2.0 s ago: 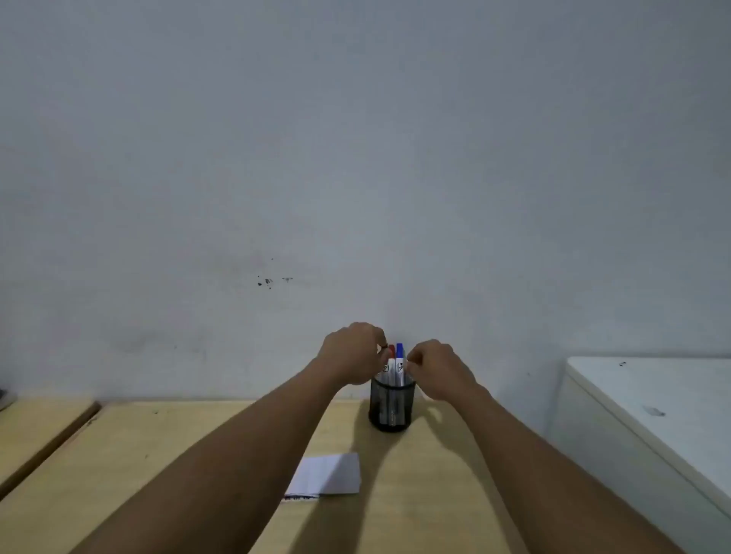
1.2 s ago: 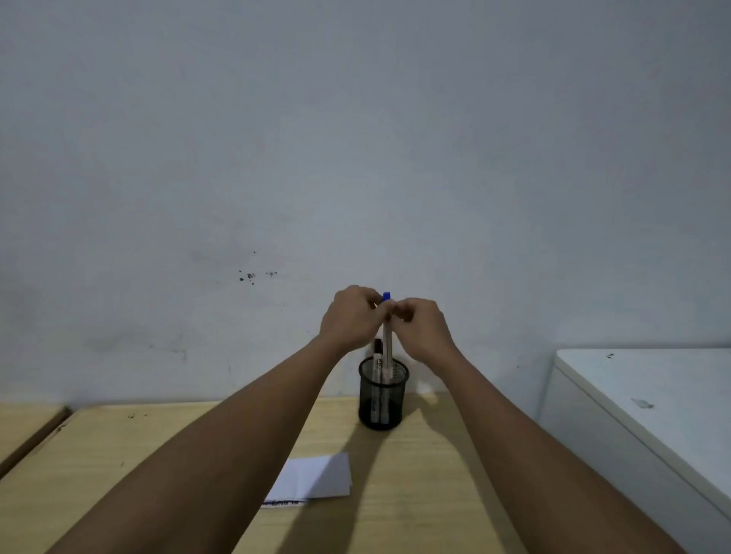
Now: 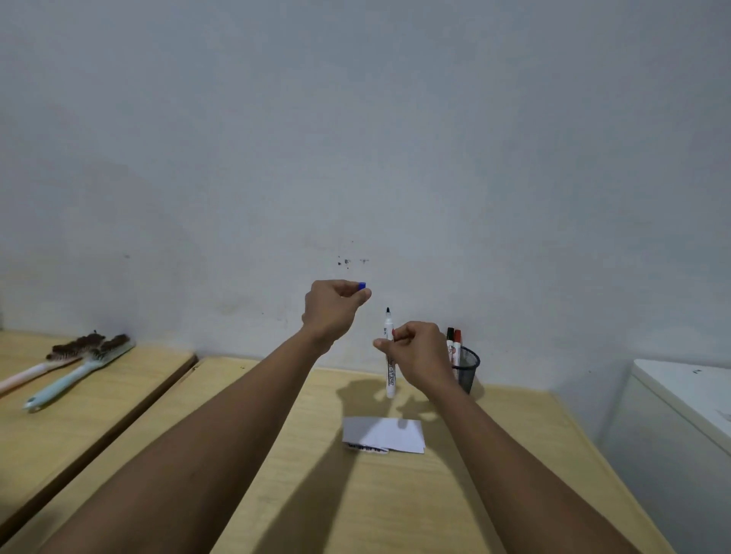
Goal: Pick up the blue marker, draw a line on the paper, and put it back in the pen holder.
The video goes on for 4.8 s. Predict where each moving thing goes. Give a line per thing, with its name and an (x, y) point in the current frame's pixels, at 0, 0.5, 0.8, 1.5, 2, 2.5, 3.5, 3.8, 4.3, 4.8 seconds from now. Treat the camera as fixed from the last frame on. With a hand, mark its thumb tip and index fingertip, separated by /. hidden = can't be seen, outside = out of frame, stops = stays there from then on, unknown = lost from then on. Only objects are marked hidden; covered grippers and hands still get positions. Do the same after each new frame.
blue marker: (389, 353) (382, 396) (379, 378) (375, 389) (373, 389) (371, 392) (422, 358) (433, 337) (476, 310) (486, 309)
blue marker cap: (361, 286) (336, 394) (335, 401) (335, 401) (335, 401) (335, 401) (350, 380) (386, 350) (430, 325) (484, 284)
left hand: (375, 287)/(368, 288) (338, 394)/(336, 397) (334, 401)/(326, 382) (347, 435)/(340, 434) (345, 442)/(339, 437) (344, 444)/(337, 435) (352, 381)/(348, 382) (382, 357)/(385, 351) (430, 331)/(428, 326) (468, 287)/(463, 269)
right hand: (372, 341)/(390, 346) (377, 378)/(385, 373) (388, 375)/(381, 364) (359, 396)/(363, 405) (356, 398)/(360, 409) (354, 403)/(358, 413) (403, 358)/(395, 368) (416, 337)/(407, 347) (449, 301)/(442, 328) (480, 304)/(483, 299)

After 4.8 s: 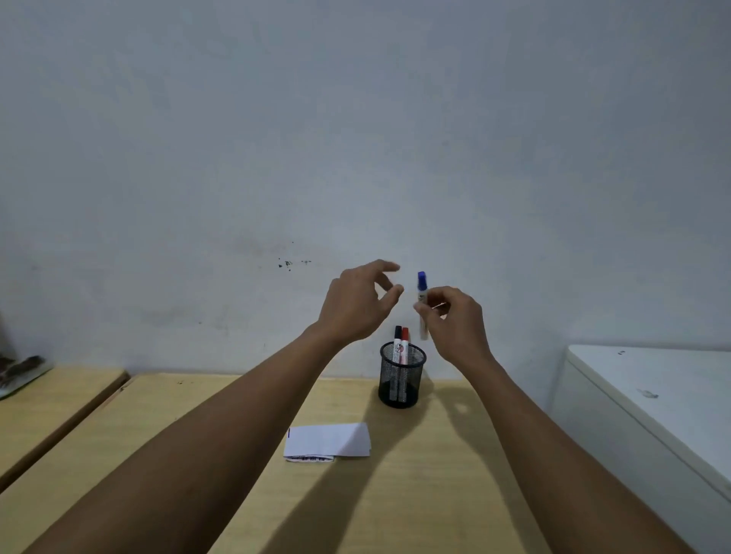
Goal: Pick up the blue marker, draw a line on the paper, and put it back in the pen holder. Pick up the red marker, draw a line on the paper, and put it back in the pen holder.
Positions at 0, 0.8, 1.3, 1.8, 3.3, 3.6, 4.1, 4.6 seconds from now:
blue marker: (423, 306) (414, 352) (405, 368) stops
red marker: (404, 363) (405, 363) (404, 344) (364, 284) (360, 387) (344, 390) (328, 405) (324, 406)
blue marker cap: (421, 281) (415, 330) (408, 332) stops
red marker cap: (405, 334) (406, 333) (404, 318) (324, 281) (279, 411) (274, 413) stops
left hand: (404, 285)/(399, 266) (399, 329)/(406, 330) (411, 318)/(409, 310) (323, 269)/(325, 278) (277, 410)/(278, 392) (280, 409)/(263, 396) (286, 445)/(283, 447) (286, 452)/(283, 449)
right hand: (418, 302)/(422, 296) (415, 340)/(415, 317) (423, 322)/(420, 302) (382, 285)/(382, 283) (337, 398)/(345, 388) (322, 392)/(325, 394) (302, 413)/(305, 425) (298, 415)/(298, 423)

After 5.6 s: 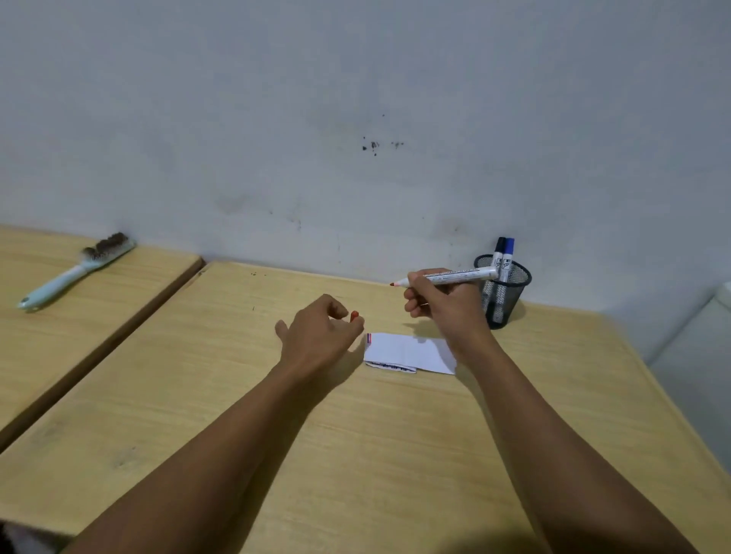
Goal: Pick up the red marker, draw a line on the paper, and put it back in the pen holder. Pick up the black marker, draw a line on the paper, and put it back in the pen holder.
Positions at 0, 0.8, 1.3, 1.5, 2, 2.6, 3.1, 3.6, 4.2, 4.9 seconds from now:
red marker: (445, 278) (542, 231) (631, 198) (635, 194) (621, 185) (588, 171) (583, 175) (544, 230) (509, 278) (505, 285)
black marker: (493, 278) (493, 278) (493, 278) (493, 278) (493, 278) (493, 278) (493, 278) (493, 278) (491, 271) (532, 159)
red marker cap: (354, 316) (456, 240) (516, 215) (514, 209) (510, 196) (504, 182) (572, 145) (555, 197) (514, 247) hidden
black marker cap: (500, 244) (500, 244) (500, 244) (500, 244) (500, 244) (500, 244) (500, 244) (500, 244) (491, 239) (459, 161)
left hand: (365, 322)/(349, 318) (451, 238)/(457, 231) (517, 206)/(520, 215) (528, 191)/(511, 235) (532, 199)/(522, 216) (529, 182)/(520, 179) (578, 145)/(561, 138) (506, 247)/(494, 233) (496, 240)/(487, 228) (469, 145)/(456, 148)
right hand: (411, 275)/(408, 282) (491, 227)/(476, 241) (544, 196)/(525, 217) (549, 192)/(526, 213) (543, 177)/(527, 210) (577, 161)/(551, 208) (556, 180)/(564, 178) (538, 224)/(562, 182) (512, 252)/(516, 237) (522, 154)/(516, 151)

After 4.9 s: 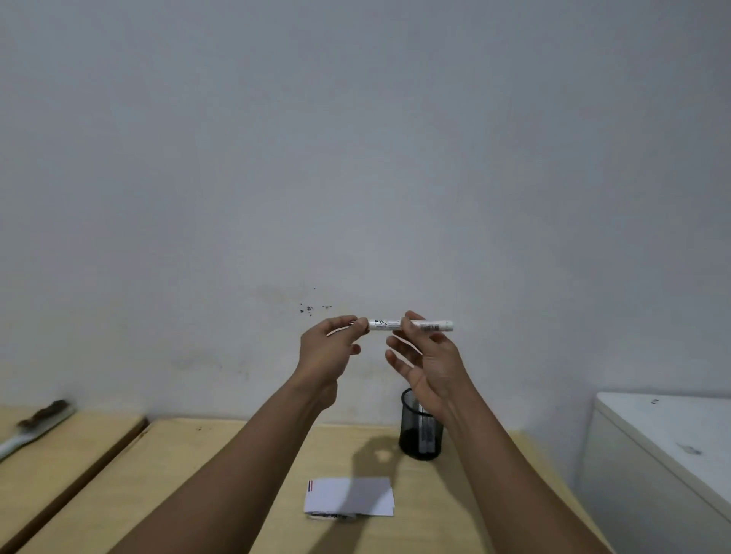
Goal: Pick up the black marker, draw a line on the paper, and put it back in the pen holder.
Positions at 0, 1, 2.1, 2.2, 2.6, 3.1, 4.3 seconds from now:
black marker: (405, 326) (378, 380) (357, 442) (352, 446) (353, 453) (351, 452) (375, 412)
black marker cap: (363, 326) (329, 375) (291, 470) (291, 470) (291, 470) (291, 470) hidden
left hand: (366, 317)/(359, 317) (332, 358)/(331, 374) (300, 476)/(276, 456) (308, 487)/(285, 471) (305, 499)/(303, 498) (309, 504)/(303, 497) (299, 459)/(297, 460)
right hand: (402, 321)/(400, 317) (355, 391)/(349, 369) (329, 453)/(330, 454) (325, 458)/(324, 467) (326, 461)/(325, 476) (323, 462)/(325, 485) (346, 415)/(343, 423)

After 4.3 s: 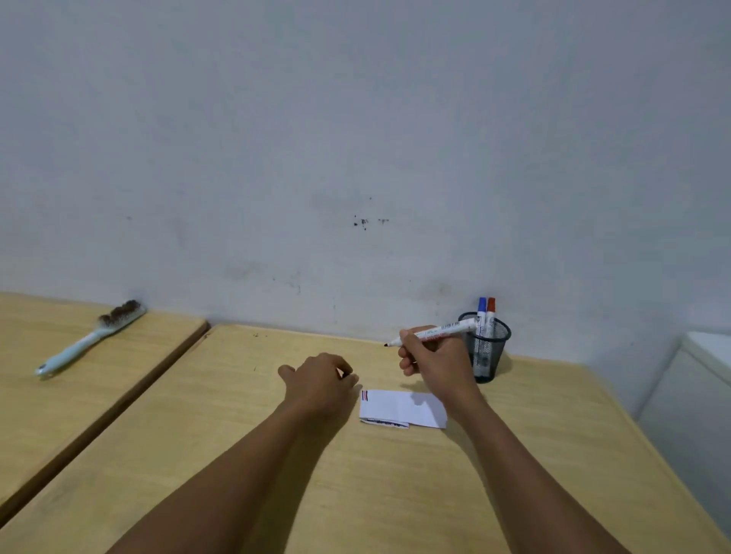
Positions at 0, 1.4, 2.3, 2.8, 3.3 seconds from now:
black marker: (432, 334) (528, 281) (483, 279) (516, 285) (497, 321)
black marker cap: hidden (460, 297) (451, 269) (526, 252) (499, 292)
left hand: (354, 371)/(352, 372) (458, 292)/(467, 300) (466, 276)/(466, 261) (488, 318)/(470, 285) (489, 339)/(475, 313)
right hand: (405, 334)/(401, 342) (484, 277)/(468, 295) (490, 278)/(500, 271) (513, 284)/(528, 242) (493, 320)/(500, 281)

